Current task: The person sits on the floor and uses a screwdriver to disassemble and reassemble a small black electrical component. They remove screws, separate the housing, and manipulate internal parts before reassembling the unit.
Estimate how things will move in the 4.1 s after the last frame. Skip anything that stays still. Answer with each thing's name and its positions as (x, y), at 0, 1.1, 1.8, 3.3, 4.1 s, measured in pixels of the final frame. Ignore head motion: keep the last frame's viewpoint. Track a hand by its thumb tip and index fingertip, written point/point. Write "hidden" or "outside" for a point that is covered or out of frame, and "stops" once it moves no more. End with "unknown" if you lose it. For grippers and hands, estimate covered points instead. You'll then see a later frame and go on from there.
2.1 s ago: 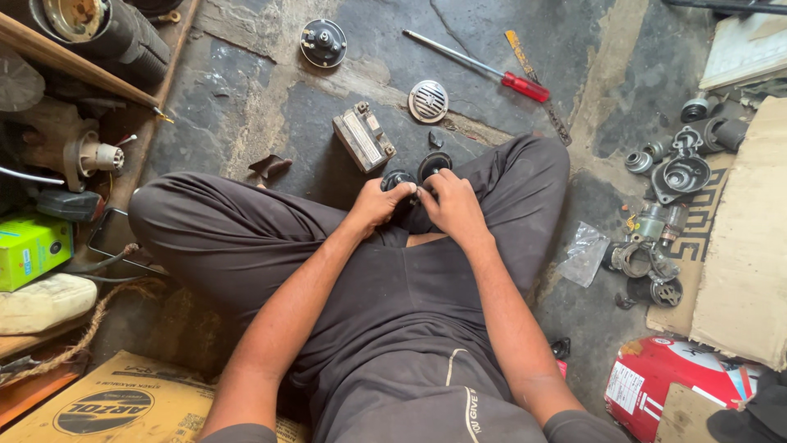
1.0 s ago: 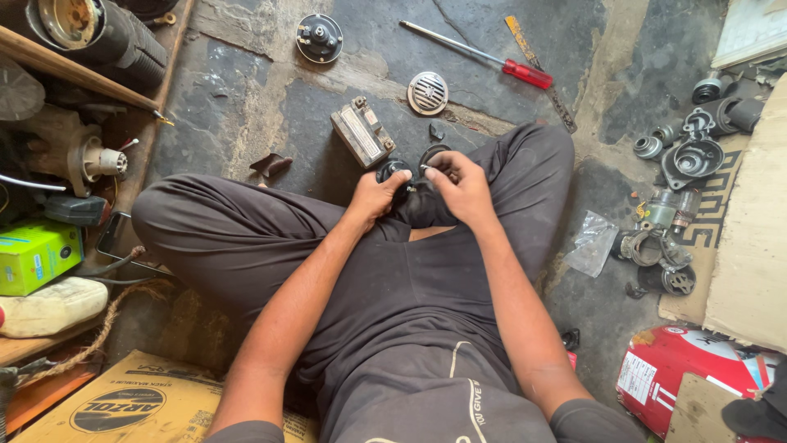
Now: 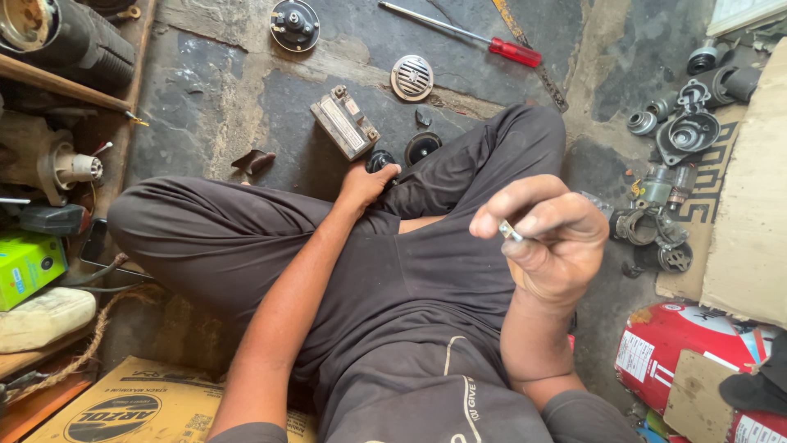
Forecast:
round black horn body: (381, 162) (398, 151) (391, 156) stops
small silver screw: (509, 231) (421, 120) (470, 179) hidden hidden
left hand: (397, 167)/(385, 165) (391, 159)/(391, 147) (437, 198)/(433, 176) (294, 200)/(279, 199) (116, 217)/(99, 213)
right hand: (511, 243)/(524, 227) (425, 121)/(426, 114) (483, 185)/(482, 175) (418, 92)/(418, 83) (414, 106)/(411, 100)

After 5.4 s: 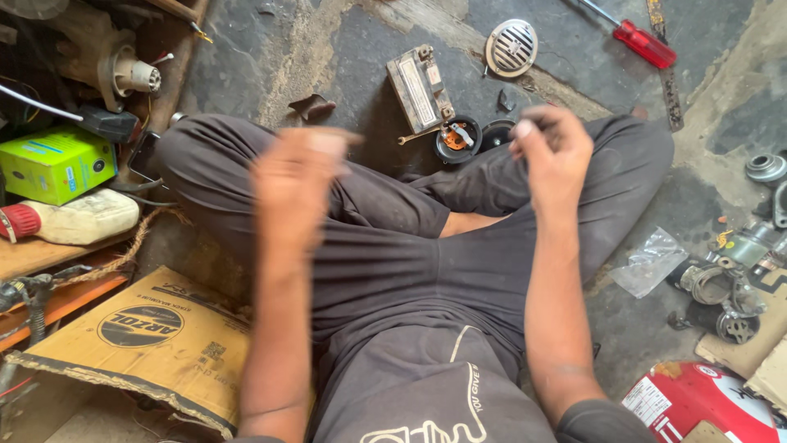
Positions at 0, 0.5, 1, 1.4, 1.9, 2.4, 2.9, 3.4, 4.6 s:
round black horn body: (457, 139) (457, 139) (457, 139) (461, 130) (481, 156) (474, 157) (359, 114) (379, 122) (406, 113)
small silver screw: hidden (470, 183) (523, 182) (527, 161) (519, 168) (513, 179) (569, 164) hidden hidden
left hand: (324, 152)/(335, 149) (463, 184)/(483, 164) (456, 200)/(455, 172) (456, 148)/(458, 140) (472, 171)/(469, 158) (460, 181)/(466, 154) (357, 145)/(350, 97) (371, 145)/(366, 106) (406, 127)/(397, 88)
right hand: (523, 126)/(527, 114) (492, 201)/(505, 186) (527, 188)/(528, 179) (536, 167)/(534, 162) (527, 176)/(527, 167) (522, 186)/(521, 178) (575, 170)/(578, 163) (516, 59)/(514, 50) outside

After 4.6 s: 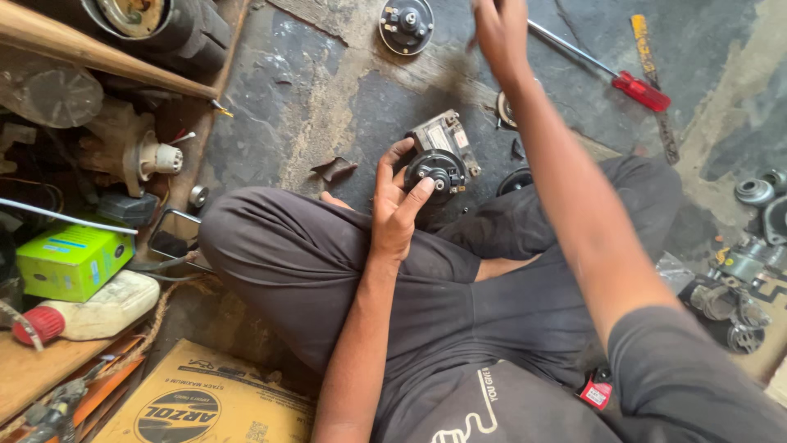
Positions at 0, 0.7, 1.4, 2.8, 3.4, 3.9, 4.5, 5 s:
round black horn body: (435, 176) (485, 227) (481, 223) (481, 228) (487, 229) (491, 228) (491, 229) (480, 225)
small silver screw: hidden (497, 222) (498, 231) (493, 220) (498, 219) (518, 228) (509, 228) (492, 225)
left hand: (428, 182)/(414, 144) (481, 228)/(484, 216) (486, 218)/(485, 211) (485, 221)/(484, 213) (487, 226)/(488, 217) (490, 225)/(490, 187) (493, 232)/(496, 193) (494, 233)/(494, 217)
right hand: outside/(475, 4) (504, 227)/(507, 227) (507, 235)/(506, 219) (497, 225)/(497, 210) (505, 220)/(506, 213) (525, 233)/(524, 221) (513, 230)/(512, 224) (499, 225)/(505, 219)

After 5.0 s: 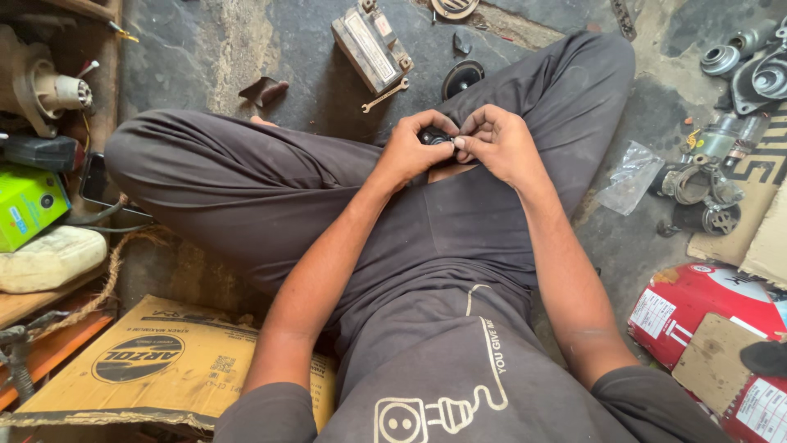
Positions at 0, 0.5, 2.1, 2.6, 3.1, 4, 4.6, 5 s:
red-handled screwdriver: outside outside hidden hidden hidden (667, 216) (628, 193) (632, 197)

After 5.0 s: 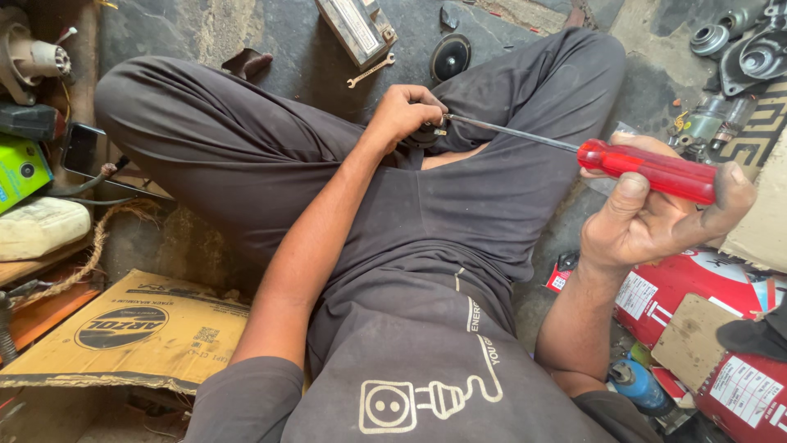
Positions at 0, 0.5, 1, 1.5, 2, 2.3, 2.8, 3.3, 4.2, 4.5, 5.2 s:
red-handled screwdriver: (584, 153) (584, 135) (558, 141) (559, 149) (562, 141) (568, 137) (543, 144) (559, 131) (551, 131) (544, 131) (529, 126)
right hand: (637, 173)/(749, 173) (658, 160)/(760, 135) (613, 154)/(687, 137) (625, 164)/(677, 133) (633, 162)/(710, 115) (639, 145)/(719, 97) (601, 156)/(638, 139) (617, 130)/(695, 87) (605, 139)/(663, 94) (596, 144)/(669, 109) (555, 142)/(603, 104)

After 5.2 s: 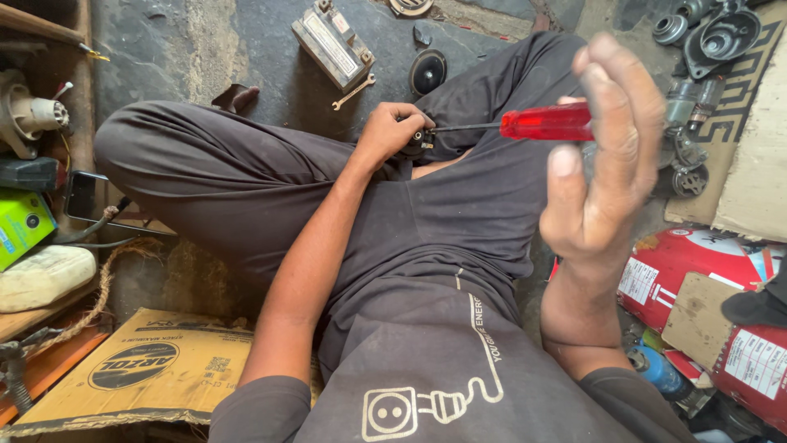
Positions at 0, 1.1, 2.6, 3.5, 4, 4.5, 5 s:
left hand: (421, 120)/(429, 123) (420, 121)/(429, 123) (416, 119)/(426, 123) (410, 110)/(421, 115) (410, 111)/(421, 116) (411, 112)/(420, 120) (409, 120)/(420, 106)
right hand: (534, 137)/(573, 97) (563, 119)/(591, 79) (576, 129)/(600, 96) (549, 119)/(583, 83) (528, 124)/(552, 80) (545, 135)/(583, 89) (538, 128)/(571, 91)

